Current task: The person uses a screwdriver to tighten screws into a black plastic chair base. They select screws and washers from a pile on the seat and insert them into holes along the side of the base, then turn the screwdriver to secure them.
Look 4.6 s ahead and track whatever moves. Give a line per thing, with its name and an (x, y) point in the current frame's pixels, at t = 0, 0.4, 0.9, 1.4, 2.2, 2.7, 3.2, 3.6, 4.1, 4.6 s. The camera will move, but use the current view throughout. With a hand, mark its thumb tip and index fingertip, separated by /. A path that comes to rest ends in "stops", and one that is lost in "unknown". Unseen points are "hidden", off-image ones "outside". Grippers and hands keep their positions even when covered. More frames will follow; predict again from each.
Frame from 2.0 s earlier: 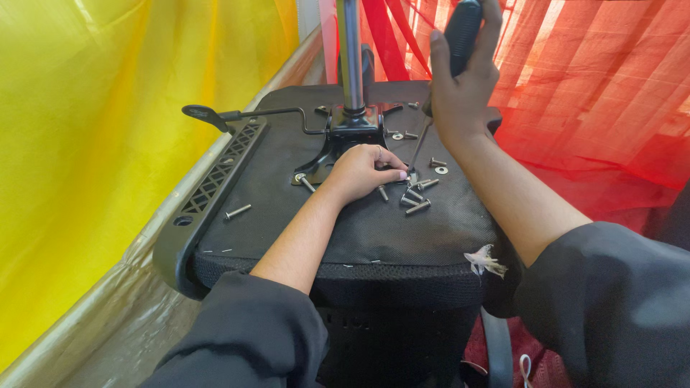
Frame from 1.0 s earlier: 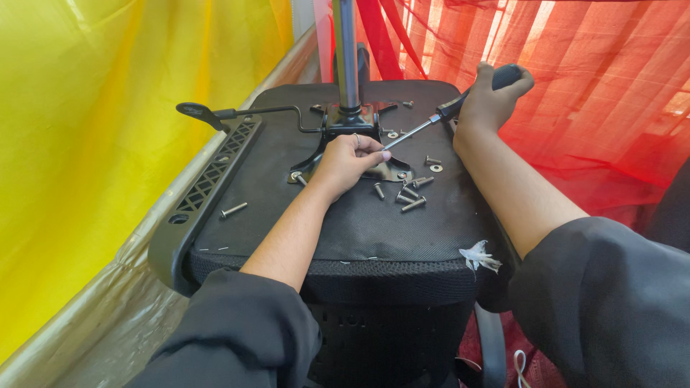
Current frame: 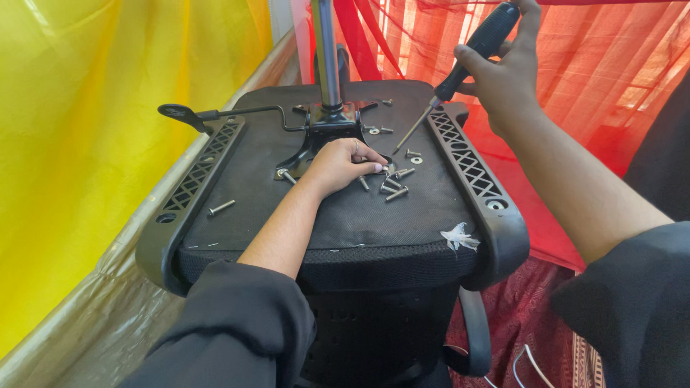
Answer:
black-handled screwdriver: (453, 81) (439, 85) (434, 85) (427, 84) (424, 82) (417, 81) (425, 81) (421, 82) (413, 78) (414, 80)
left hand: (380, 169)/(383, 160) (381, 166)/(385, 159) (380, 167)/(383, 157) (379, 162)/(383, 157) (380, 164)/(384, 156) (380, 166)/(382, 158) (380, 163)/(382, 157) (394, 128)/(386, 133) (398, 137)/(398, 136) (399, 141)/(398, 138)
right hand: (461, 55)/(512, 1) (440, 62)/(481, 11) (434, 63)/(474, 10) (424, 63)/(462, 5) (435, 40)/outside (425, 37)/outside (433, 32)/(443, 6) (427, 34)/outside (425, 31)/outside (425, 30)/(420, 1)

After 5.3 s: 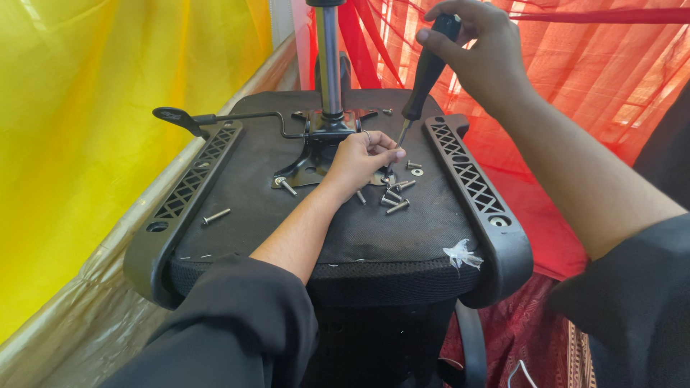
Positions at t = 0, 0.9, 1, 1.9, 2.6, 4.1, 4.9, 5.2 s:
right hand: (422, 41)/(433, 22) (416, 36)/(435, 15) (419, 38)/(428, 16) (415, 41)/(416, 13) (426, 37)/(439, 23) (435, 37)/(436, 21) (421, 38)/(424, 17) (428, 35)/(428, 5)

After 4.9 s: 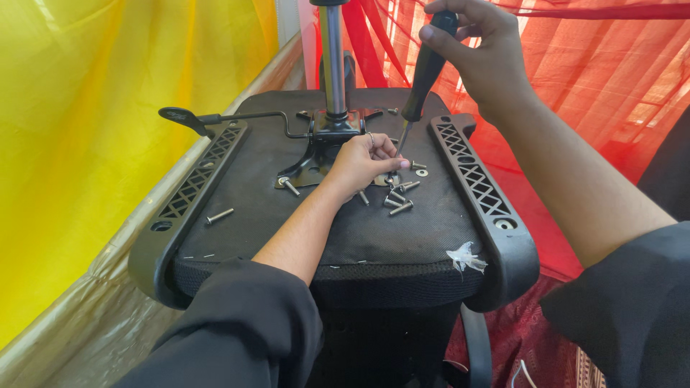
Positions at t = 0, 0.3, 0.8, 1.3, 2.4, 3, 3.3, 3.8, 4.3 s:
right hand: (424, 36)/(427, 14) (431, 33)/(431, 2) (423, 29)/(428, 7) (419, 30)/(426, 12) (441, 33)/(428, 15) (453, 29)/(450, 9) (443, 29)/(445, 19) (454, 34)/(442, 17) (440, 29)/(437, 13)

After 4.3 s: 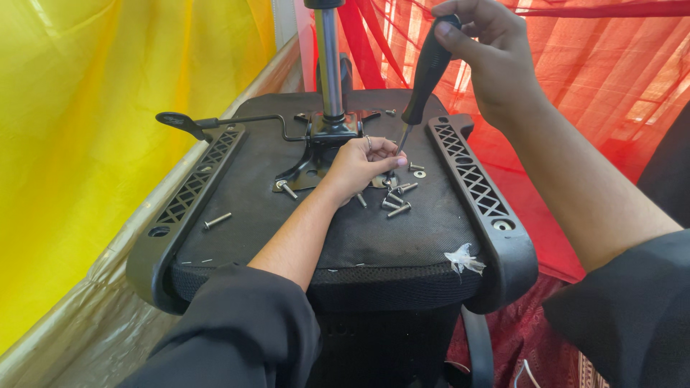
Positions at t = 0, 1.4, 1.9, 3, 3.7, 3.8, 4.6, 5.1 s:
right hand: (439, 30)/(436, 14) (432, 40)/(432, 7) (409, 45)/(413, 8) (433, 42)/(432, 6) (440, 42)/(440, 3) (444, 41)/(439, 5) (443, 39)/(439, 8) (446, 44)/(449, 20)

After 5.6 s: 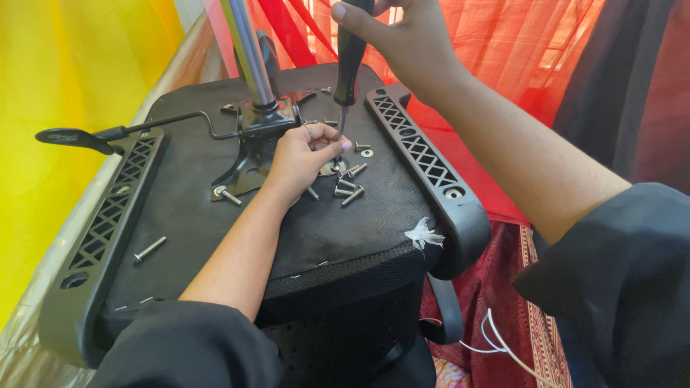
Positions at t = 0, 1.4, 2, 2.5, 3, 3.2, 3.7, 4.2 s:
black-handled screwdriver: (347, 75) (341, 71) (337, 73) (340, 71) (336, 72) (347, 69) (359, 69) (345, 71)
left hand: (346, 147)/(344, 142) (335, 135)/(342, 130) stops
right hand: (336, 12)/(345, 8) outside outside outside (323, 4)/outside (339, 8)/outside (367, 15)/outside (354, 8)/outside

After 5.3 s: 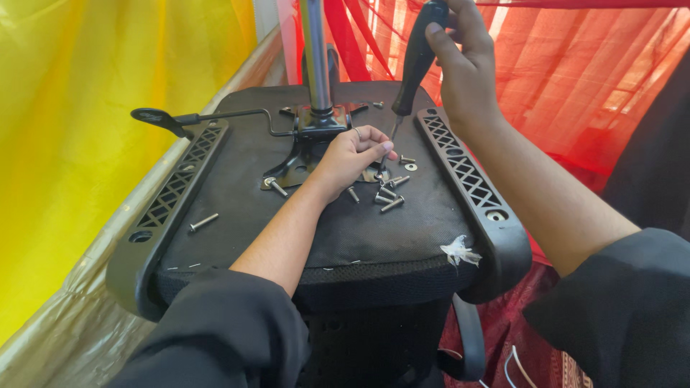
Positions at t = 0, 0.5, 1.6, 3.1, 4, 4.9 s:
black-handled screwdriver: (409, 88) (413, 92) (408, 99) (405, 105) (417, 96) (420, 88)
right hand: (433, 35)/(433, 5) (416, 42)/(444, 23) (413, 67)/(428, 43) (418, 79)/(419, 41) (426, 48)/(449, 20) (433, 46)/outside

